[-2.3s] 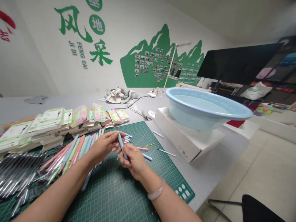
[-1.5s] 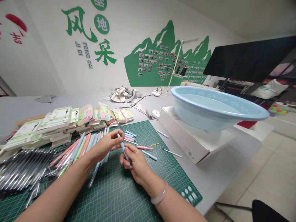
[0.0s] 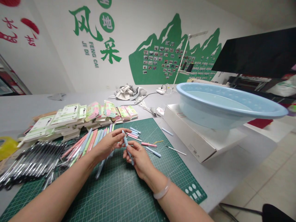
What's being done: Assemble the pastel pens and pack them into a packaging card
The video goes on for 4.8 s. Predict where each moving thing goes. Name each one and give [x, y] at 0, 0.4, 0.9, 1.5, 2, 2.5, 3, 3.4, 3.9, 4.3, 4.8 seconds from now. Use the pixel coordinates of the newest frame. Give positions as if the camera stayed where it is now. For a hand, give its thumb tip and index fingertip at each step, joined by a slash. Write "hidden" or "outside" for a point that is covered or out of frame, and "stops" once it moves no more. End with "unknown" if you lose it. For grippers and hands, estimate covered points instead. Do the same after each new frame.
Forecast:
light blue pen body with refill: [130, 155] [130, 155] [131, 156] [131, 154] [132, 154] [147, 140] [149, 139] [147, 141] [145, 141] [143, 140] [140, 138]
light blue tapered pen front section: [125, 140] [125, 140] [125, 138] [121, 124] [114, 118] [122, 150] stops
left hand: [126, 135]/[126, 136] [128, 134]/[125, 138] [127, 132]/[120, 135] [124, 125]/[120, 127] [114, 115]/[113, 116] [127, 138]/[126, 138] [133, 131]/[134, 130] [132, 123]/[133, 122] [131, 118]/[133, 118] [131, 122]/[134, 121] [137, 127]/[137, 127]
right hand: [127, 146]/[125, 146] [128, 145]/[126, 145] [128, 145]/[125, 145] [129, 144]/[126, 144] [130, 144]/[126, 143] [149, 131]/[146, 129] [148, 131]/[145, 129] [147, 132]/[143, 131] [143, 134]/[140, 133] [141, 135]/[138, 134] [137, 138]/[141, 136]

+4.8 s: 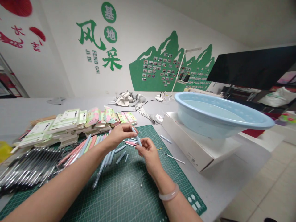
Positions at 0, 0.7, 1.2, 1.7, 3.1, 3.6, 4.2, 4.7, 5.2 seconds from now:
light blue pen body with refill: [140, 145] [136, 146] [138, 154] [138, 153] [136, 156] [134, 154] [132, 145] [130, 150] [127, 153]
light blue tapered pen front section: [135, 133] [133, 135] [133, 137] [133, 137] [133, 138] [132, 140] [125, 136] stops
left hand: [138, 134]/[138, 134] [135, 135]/[138, 132] [134, 135]/[137, 131] [133, 136]/[137, 132] [134, 137]/[137, 132] [134, 137]/[135, 137] [123, 131]/[125, 131] [125, 131]/[127, 131] [126, 132]/[128, 132]
right hand: [138, 145]/[141, 144] [136, 147]/[135, 147] [138, 143]/[133, 146] [136, 146]/[134, 147] [136, 145]/[132, 150] [134, 148]/[131, 152] [134, 151]/[130, 142] [130, 158]/[127, 148] [127, 164]/[123, 152]

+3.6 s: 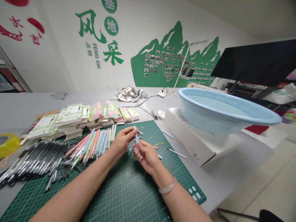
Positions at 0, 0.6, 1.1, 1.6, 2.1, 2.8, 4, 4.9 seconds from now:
light blue pen body with refill: [138, 147] [135, 139] [133, 144] [131, 147] [129, 149] [130, 148] hidden hidden
light blue tapered pen front section: [136, 134] [129, 130] [130, 132] [129, 132] [128, 132] [129, 132] hidden hidden
left hand: [138, 131]/[139, 131] [126, 126]/[128, 126] [128, 126]/[130, 126] [129, 126]/[131, 127] [128, 126]/[131, 126] [129, 126]/[132, 126] [112, 140]/[110, 140] [134, 135]/[136, 135]
right hand: [138, 142]/[135, 146] [138, 144]/[133, 136] [134, 151]/[131, 142] [131, 157]/[128, 146] [129, 159]/[125, 147] [131, 157]/[127, 148] [145, 138]/[147, 138] [160, 135]/[157, 134]

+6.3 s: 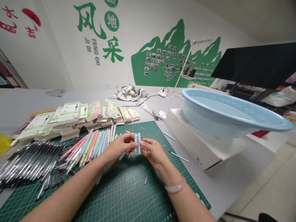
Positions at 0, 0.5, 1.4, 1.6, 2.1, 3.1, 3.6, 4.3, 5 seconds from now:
light blue tapered pen front section: [136, 142] [133, 164] [141, 174] [141, 174] [138, 151] [135, 155] stops
light blue pen barrel: [139, 143] [155, 143] [181, 137] [185, 136] [182, 135] [164, 136] [164, 136] [156, 138] [139, 147]
small pen clicker piece: hidden hidden hidden hidden hidden hidden hidden [120, 140] [131, 146]
left hand: [139, 144]/[138, 143] [131, 171]/[130, 167] [133, 153]/[130, 153] [141, 161]/[138, 159] [136, 155]/[133, 155] [118, 135]/[118, 136] [118, 138]/[117, 138] [123, 136]/[121, 136] [132, 144]/[131, 143]
right hand: [140, 142]/[139, 142] [151, 142]/[153, 142] [176, 133]/[175, 134] [181, 133]/[179, 134] [178, 133]/[176, 134] [161, 135]/[160, 138] [161, 135]/[160, 138] [154, 137]/[152, 138] [136, 150]/[136, 152]

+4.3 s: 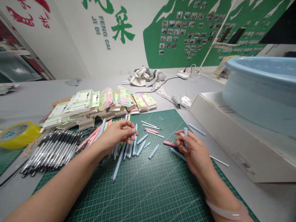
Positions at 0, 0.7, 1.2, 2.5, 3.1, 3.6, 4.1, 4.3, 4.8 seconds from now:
light blue pen barrel: [186, 137] [160, 147] [176, 143] [192, 139] [195, 143] [196, 163] [177, 150] stops
small pen clicker piece: [135, 135] [149, 143] [147, 137] [146, 140] hidden hidden [156, 141] [155, 142] [159, 147]
left hand: [138, 130]/[135, 130] [150, 141]/[149, 140] [149, 137]/[147, 134] [144, 142]/[147, 140] [151, 144]/[148, 145] [150, 138]/[152, 138] [156, 140]/[154, 135] [156, 140]/[152, 136] [160, 143]/[156, 140]
right hand: [181, 134]/[177, 134] [156, 150]/[156, 152] [169, 146]/[165, 145] [184, 139]/[182, 138] [189, 150]/[188, 150] [195, 171]/[195, 169] [172, 156]/[170, 158] [163, 153]/[162, 153] [163, 154]/[161, 154]

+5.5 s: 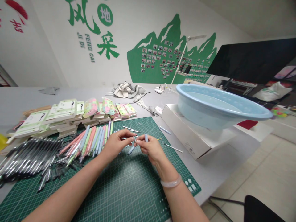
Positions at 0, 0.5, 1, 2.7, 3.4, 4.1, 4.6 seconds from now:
light blue pen barrel: [147, 139] [147, 140] [135, 146] [150, 132] [149, 134] [147, 136] [147, 136]
white pen refill: [133, 131] [133, 131] hidden hidden [138, 116] [144, 126] [144, 126]
left hand: [135, 138]/[136, 136] [136, 139]/[137, 137] [133, 132]/[131, 130] unknown
right hand: [137, 141]/[137, 141] [138, 141]/[139, 140] [132, 144]/[129, 144] [150, 128]/[151, 126] [148, 129]/[149, 127] [146, 130]/[144, 128] [148, 128]/[144, 127]

